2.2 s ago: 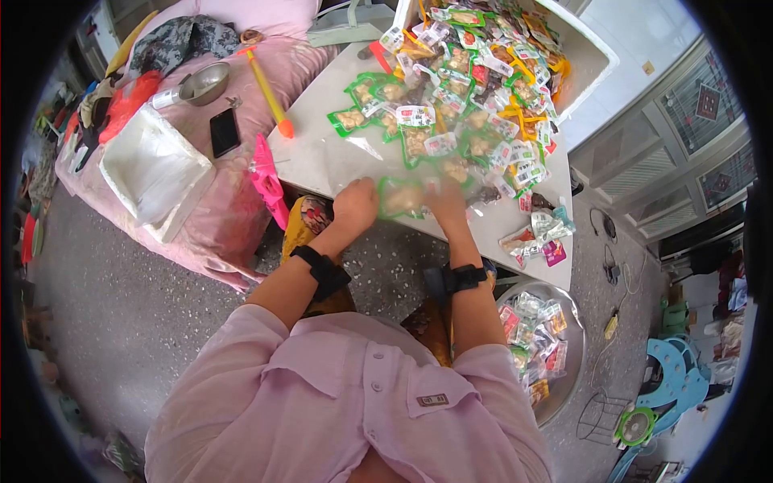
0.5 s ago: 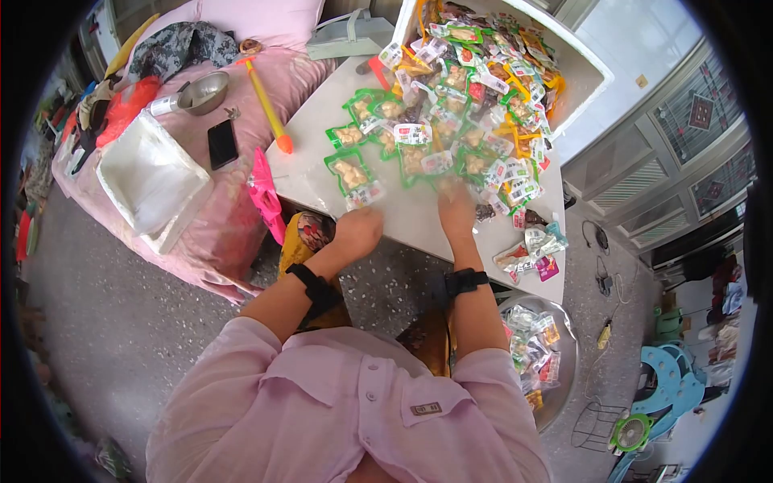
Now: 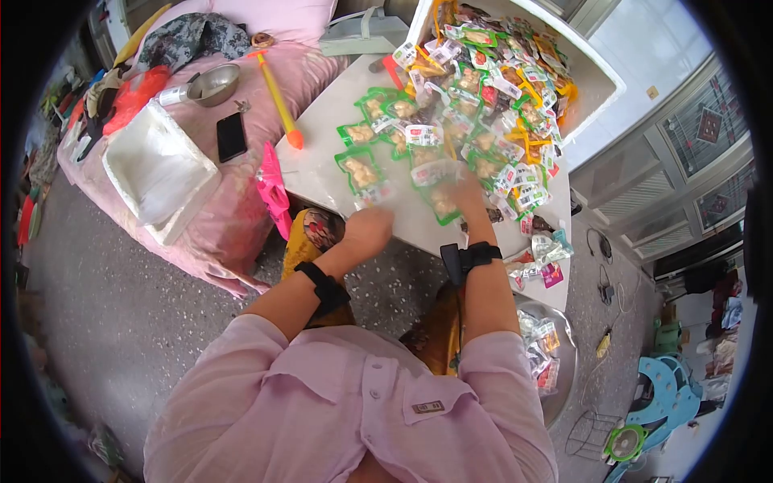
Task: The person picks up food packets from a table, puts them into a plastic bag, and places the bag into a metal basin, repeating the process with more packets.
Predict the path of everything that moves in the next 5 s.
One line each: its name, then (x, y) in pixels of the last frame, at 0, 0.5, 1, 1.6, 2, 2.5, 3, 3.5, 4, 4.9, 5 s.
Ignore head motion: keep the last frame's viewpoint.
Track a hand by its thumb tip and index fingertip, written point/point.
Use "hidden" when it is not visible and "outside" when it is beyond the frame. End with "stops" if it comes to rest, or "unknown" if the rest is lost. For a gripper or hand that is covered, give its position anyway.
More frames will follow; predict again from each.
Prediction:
green snack packet: (438, 192) (429, 199) (448, 228) (420, 220) (403, 228) (355, 205) (346, 190) (342, 191) (341, 186) stops
green snack packet: (424, 147) (424, 147) (424, 147) (424, 147) (424, 147) (424, 147) (424, 147) (424, 147) (424, 147) (420, 160) (421, 165)
left hand: (388, 224)/(383, 223) (386, 225)/(382, 223) (395, 218)/(390, 217) (406, 223)/(402, 218) (394, 230)/(392, 226) (393, 230)/(390, 227) (382, 225)/(381, 221) (383, 229)/(382, 225) (383, 222)/(382, 218) (381, 231)/(378, 227) (381, 230)/(377, 228)
right hand: (442, 186)/(459, 171) (431, 186)/(444, 173) (460, 242)/(463, 231) (415, 227)/(415, 217) (414, 239)/(411, 232) (385, 235)/(380, 230) (378, 206)/(371, 200) (371, 211)/(366, 206) (395, 223)/(388, 220) (428, 154)/(428, 143) (435, 165)/(431, 153)

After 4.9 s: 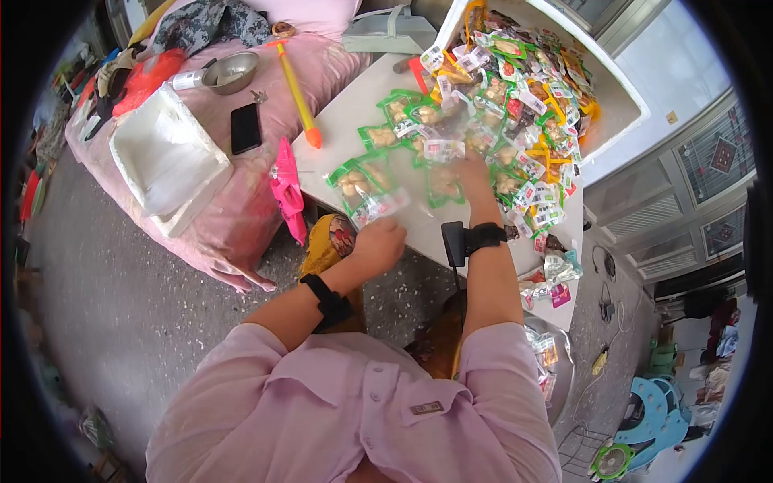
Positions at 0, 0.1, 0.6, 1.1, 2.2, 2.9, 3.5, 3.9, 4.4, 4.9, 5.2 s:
green snack packet: (444, 173) (448, 179) (460, 227) (472, 242) (415, 223) (396, 207) (388, 189) (390, 191) hidden hidden hidden
clear plastic bag: (367, 191) (368, 191) (374, 194) (380, 199) (394, 212) (391, 204) (391, 195) (393, 199) (447, 260) (485, 334) (512, 370)
left hand: (399, 242)/(396, 238) (398, 241)/(395, 238) (400, 240)/(399, 237) (406, 230)/(403, 228) (417, 246)/(416, 243) (416, 252)/(416, 249) (409, 247)/(411, 239) (377, 253)/(392, 238) (389, 224)/(408, 211) (427, 285)/(429, 282) (445, 326)/(448, 326)
right hand: (451, 165)/(452, 154) (459, 178)/(456, 166) (480, 238)/(475, 228) (481, 256)/(489, 240) (429, 238)/(427, 220) (412, 231)/(407, 219) (412, 215)/(411, 210) (445, 253)/(444, 248) (469, 257)/(493, 227) (443, 323)/(448, 315) (476, 359)/(475, 354)

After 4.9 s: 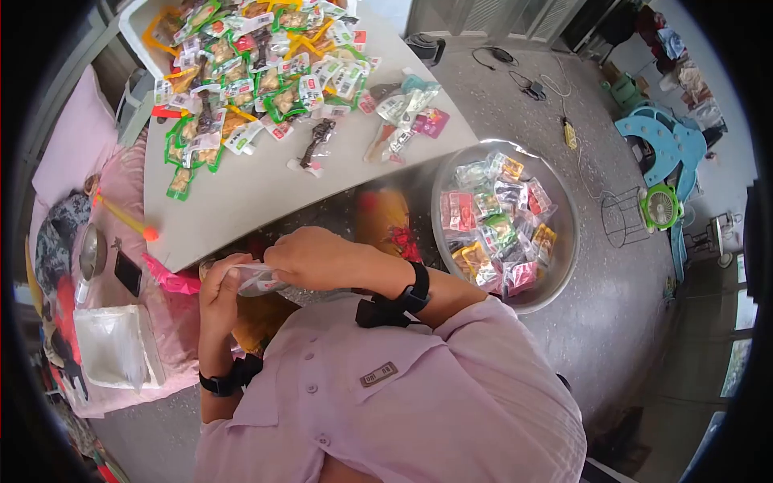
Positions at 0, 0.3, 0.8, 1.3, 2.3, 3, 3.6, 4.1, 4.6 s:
clear plastic bag: (256, 279) (308, 286) (472, 218) (506, 224) (473, 223) stops
clear plastic bag: hidden hidden hidden hidden hidden hidden (114, 346) (114, 342) (190, 258)
left hand: (234, 268)/(246, 258) (267, 284)/(281, 278) (281, 274)/(283, 277) (275, 271)/(279, 272) (184, 287)/(184, 285) (120, 347)/(114, 345) (120, 346)/(120, 346) (114, 349)/(114, 347) (188, 263)/(189, 268)
right hand: (280, 277)/(282, 266) (327, 282)/(328, 276) (478, 219)/(475, 216) (523, 221)/(524, 224) (366, 227)/(363, 219) (362, 223)/(359, 218) (360, 223)/(357, 220) (359, 224)/(356, 219) (273, 233)/(271, 228)

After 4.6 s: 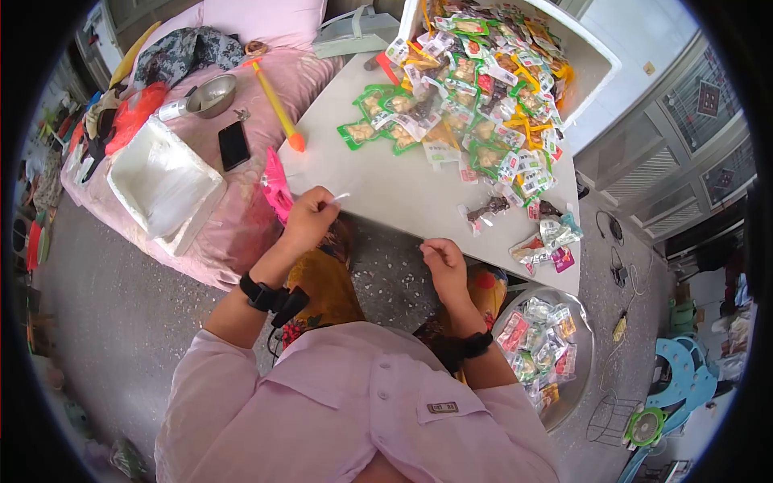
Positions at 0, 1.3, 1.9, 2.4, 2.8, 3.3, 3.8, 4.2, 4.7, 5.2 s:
clear plastic bag: (342, 203) (383, 226) (383, 218) (384, 184) (385, 200) (380, 108) (378, 182) (387, 184) stops
dark meat packet with red label: (490, 208) (490, 208) (490, 208) (490, 208) (485, 206) (486, 215) (495, 226) (455, 237) (427, 216) (413, 197)
left hand: (337, 204)/(333, 208) (406, 243)/(409, 245) (400, 249)/(402, 227) (394, 208)/(403, 196) (401, 227)/(400, 226) (361, 126)/(362, 124) (413, 216)/(410, 215) (420, 215)/(416, 214) (426, 222)/(425, 219) (424, 225)/(422, 222)
right hand: (427, 250)/(427, 244) (422, 240)/(417, 241) (407, 224)/(406, 224) (407, 199)/(410, 187) (463, 218)/(481, 203) (462, 245)/(471, 229) (499, 247)/(506, 236) (489, 246)/(487, 239) (452, 227)/(447, 228) (439, 226)/(432, 229)

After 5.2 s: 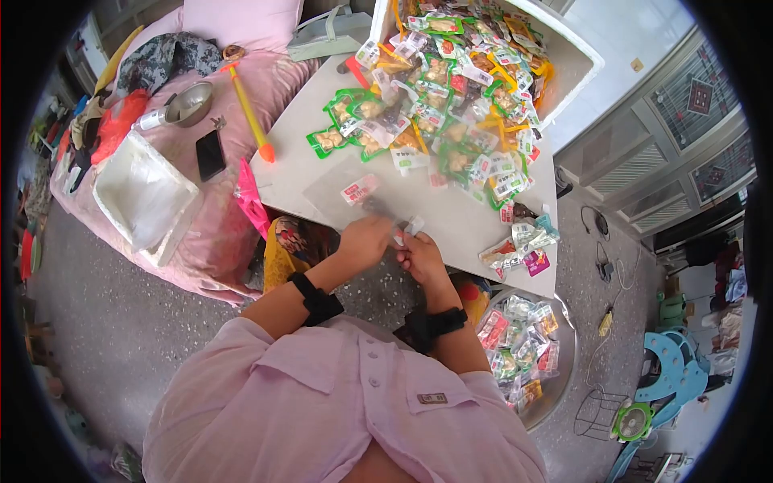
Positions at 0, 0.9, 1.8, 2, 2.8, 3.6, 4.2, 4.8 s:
clear plastic bag: (350, 196) (350, 192) (353, 194) (353, 194) (348, 194) (348, 194) (350, 197) (370, 205)
dark meat packet with red label: (378, 206) (356, 185) (358, 187) (358, 189) (354, 189) (354, 189) (357, 192) (369, 197)
dark meat packet with red label: (521, 211) (523, 208) (464, 211) (463, 213) (431, 250) (417, 296) (441, 259) (433, 269)
left hand: (387, 235)/(384, 232) (378, 230)/(377, 226) (379, 230)/(377, 227) (379, 229)/(378, 224) (408, 248)/(408, 229) (400, 302)/(423, 294) (377, 235)/(377, 216) (383, 245)/(380, 219)
right hand: (404, 234)/(398, 237) (506, 198)/(514, 196) (449, 223)/(456, 208) (454, 224)/(452, 212) (455, 227)/(452, 225) (414, 299)/(390, 305) (468, 278)/(466, 270) (457, 285)/(456, 283)

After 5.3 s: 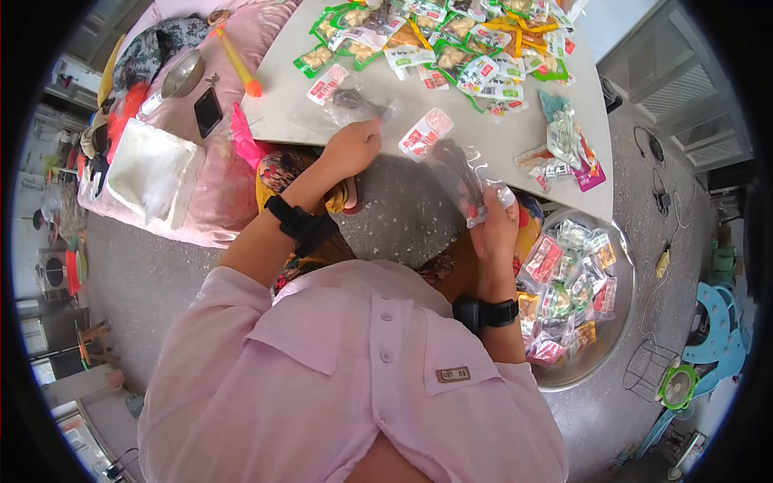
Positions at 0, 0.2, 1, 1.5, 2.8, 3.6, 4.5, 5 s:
clear plastic bag: (345, 106) (343, 107) (319, 114) (314, 114) (325, 115) (323, 112) (319, 114) (308, 115)
dark meat packet with red label: (347, 98) (344, 98) (318, 92) (314, 96) hidden (320, 93) (318, 97) (305, 95)
dark meat packet with red label: (451, 162) (450, 148) (344, 122) (305, 113) (320, 109) (310, 110) (307, 115) (292, 117)
dark meat packet with red label: (378, 24) (378, 24) (378, 24) (378, 24) (391, 36) (468, 156) (412, 147) (364, 125)
left hand: (378, 136)/(375, 134) (372, 138)/(372, 140) (388, 141)/(384, 138) (376, 140)/(374, 137) (336, 28)/(348, 23) (367, 165)/(367, 124) (355, 148)/(357, 131) (354, 160)/(351, 149)
right hand: (489, 190)/(487, 185) (486, 182)/(486, 178) (393, 132)/(389, 130) (384, 127)/(382, 127) (443, 110)/(449, 103) (497, 192)/(491, 183) (440, 174)/(434, 171) (390, 143)/(383, 143)

